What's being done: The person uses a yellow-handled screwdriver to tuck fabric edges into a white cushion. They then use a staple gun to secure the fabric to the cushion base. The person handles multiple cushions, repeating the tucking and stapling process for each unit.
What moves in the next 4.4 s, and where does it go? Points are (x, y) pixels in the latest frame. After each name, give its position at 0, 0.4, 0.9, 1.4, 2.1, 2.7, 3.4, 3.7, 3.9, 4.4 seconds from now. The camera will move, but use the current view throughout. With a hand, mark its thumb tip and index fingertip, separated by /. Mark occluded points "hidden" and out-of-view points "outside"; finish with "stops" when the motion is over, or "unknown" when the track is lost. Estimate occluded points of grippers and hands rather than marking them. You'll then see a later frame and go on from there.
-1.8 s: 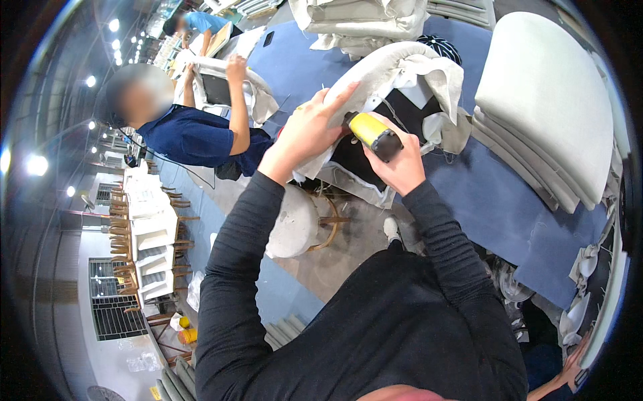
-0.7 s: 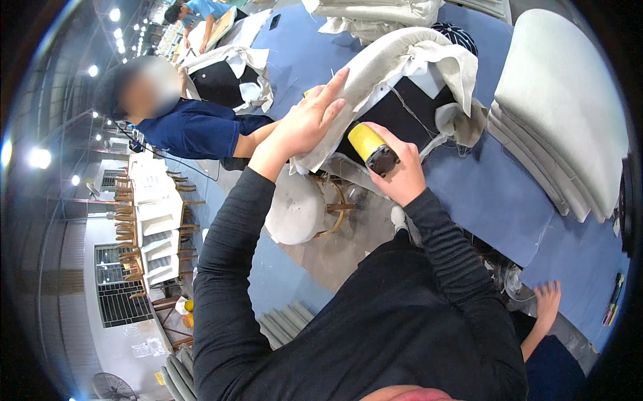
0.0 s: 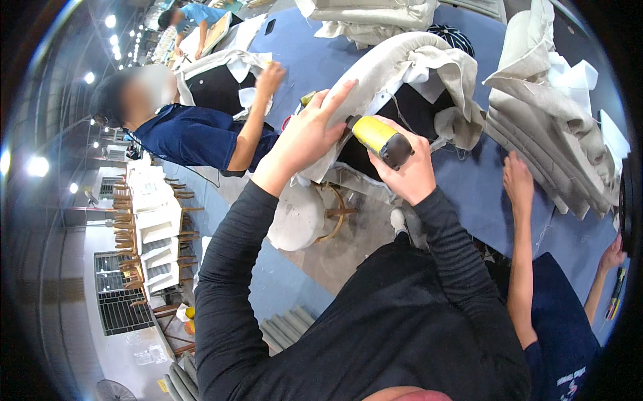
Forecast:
white upholstered seat cushion: (390, 105) (380, 111) (384, 115) (384, 109) (375, 126) (379, 111) (390, 115) (381, 117) (378, 117) (388, 107)
yellow pneumatic staple gun: (380, 140) (373, 147) (364, 163) (359, 165) (434, 190) (368, 186) (369, 183) (360, 178) (369, 169) (359, 170)
left hand: (340, 127)/(351, 81) (343, 144)/(351, 77) (330, 136)/(329, 99) (321, 148)/(331, 98) (293, 139)/(314, 135) (303, 124)/(318, 124) (324, 124)/(330, 105) (326, 138)/(324, 103) (326, 149)/(320, 109) (322, 154)/(321, 107)
right hand: (374, 154)/(373, 120) (367, 161)/(364, 133) (358, 173)/(357, 145) (357, 180)/(351, 139) (426, 204)/(428, 186) (356, 194)/(356, 159) (354, 191)/(356, 160) (348, 186)/(348, 158) (356, 182)/(359, 154) (351, 179)/(349, 144)

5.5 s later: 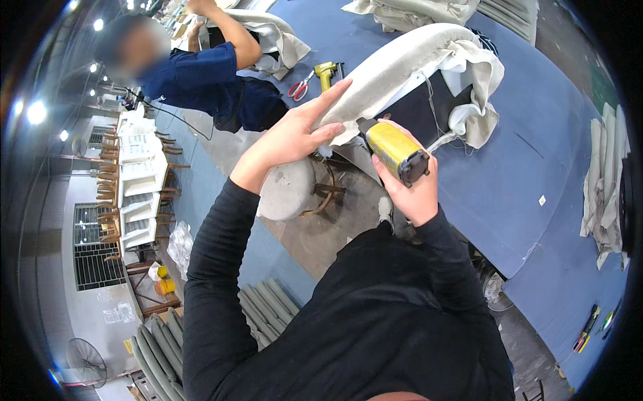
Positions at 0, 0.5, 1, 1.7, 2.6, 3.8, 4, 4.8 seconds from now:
white upholstered seat cushion: (410, 90) (410, 94) (408, 95) (411, 89) (502, 187) (500, 188) (521, 177) (514, 124)
yellow pneumatic staple gun: (396, 151) (372, 164) (362, 173) (358, 159) hidden hidden (575, 209) (509, 194)
left hand: (342, 127)/(349, 80) (335, 136)/(350, 84) (324, 147)/(349, 88) (321, 156)/(338, 91) (432, 220)/(451, 203) (427, 149)/(427, 156) (464, 151)/(466, 162) (507, 76)/(507, 59)
right hand: (379, 157)/(383, 123) (360, 172)/(364, 127) (351, 180)/(350, 137) (344, 178)/(337, 131) (564, 200)/(547, 191) (548, 242)/(533, 242) (557, 218)/(551, 230) (508, 205)/(521, 195)

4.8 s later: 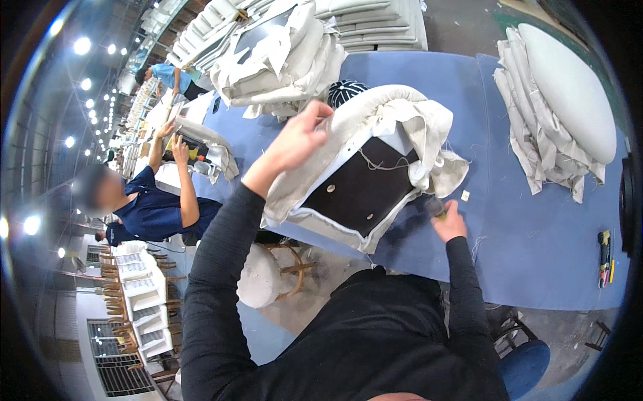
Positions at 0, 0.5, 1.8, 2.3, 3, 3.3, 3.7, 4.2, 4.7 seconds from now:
white upholstered seat cushion: (357, 165) (359, 162) (364, 165) (366, 165) (370, 166) stops
yellow pneumatic staple gun: (434, 209) (377, 179) (402, 175) (389, 182) (411, 163) (406, 157) (398, 167) (406, 160) (394, 168)
left hand: (324, 134)/(329, 112) (345, 110)/(344, 100) (361, 148)/(377, 106) (363, 134)/(364, 102) (364, 148)/(372, 105) (364, 148)/(372, 104) (359, 138)/(364, 104) (359, 149)/(372, 110) (349, 157)/(373, 113)
right hand: (435, 220)/(448, 202) (367, 186)/(374, 157) (393, 183)/(397, 155) (378, 188)/(381, 161) (396, 171)/(402, 148) (391, 166)/(395, 146) (381, 177)/(386, 159) (386, 170)/(390, 157) (379, 181)/(382, 166)

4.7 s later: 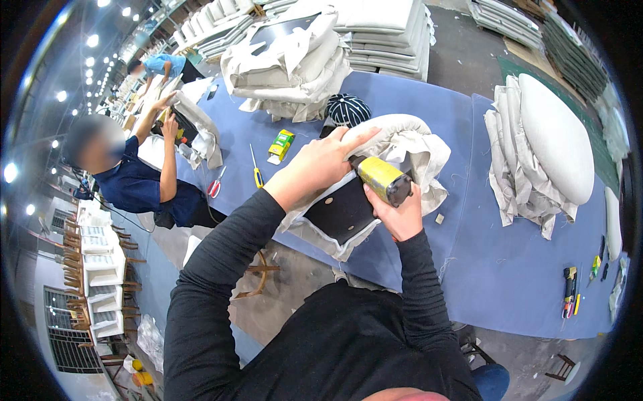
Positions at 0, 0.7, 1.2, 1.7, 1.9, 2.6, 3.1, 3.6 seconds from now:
white upholstered seat cushion: (356, 180) (356, 179) (359, 180) (355, 181) (362, 179) (446, 254) (441, 251) (441, 251)
yellow pneumatic staple gun: (383, 180) (377, 190) (377, 191) (371, 202) (372, 212) (444, 298) (480, 348) (445, 291)
left hand: (343, 164)/(373, 130) (341, 164)/(357, 134) (339, 172)/(357, 139) (328, 156)/(335, 135) (339, 174)/(338, 132) (458, 318)/(477, 314) (466, 338)/(484, 317) (377, 284)/(381, 261)
right hand: (369, 190)/(372, 177) (361, 201)/(366, 188) (359, 201)/(365, 189) (350, 212)/(354, 202) (359, 221)/(365, 200) outside (478, 342)/(482, 326) (458, 290)/(467, 270)

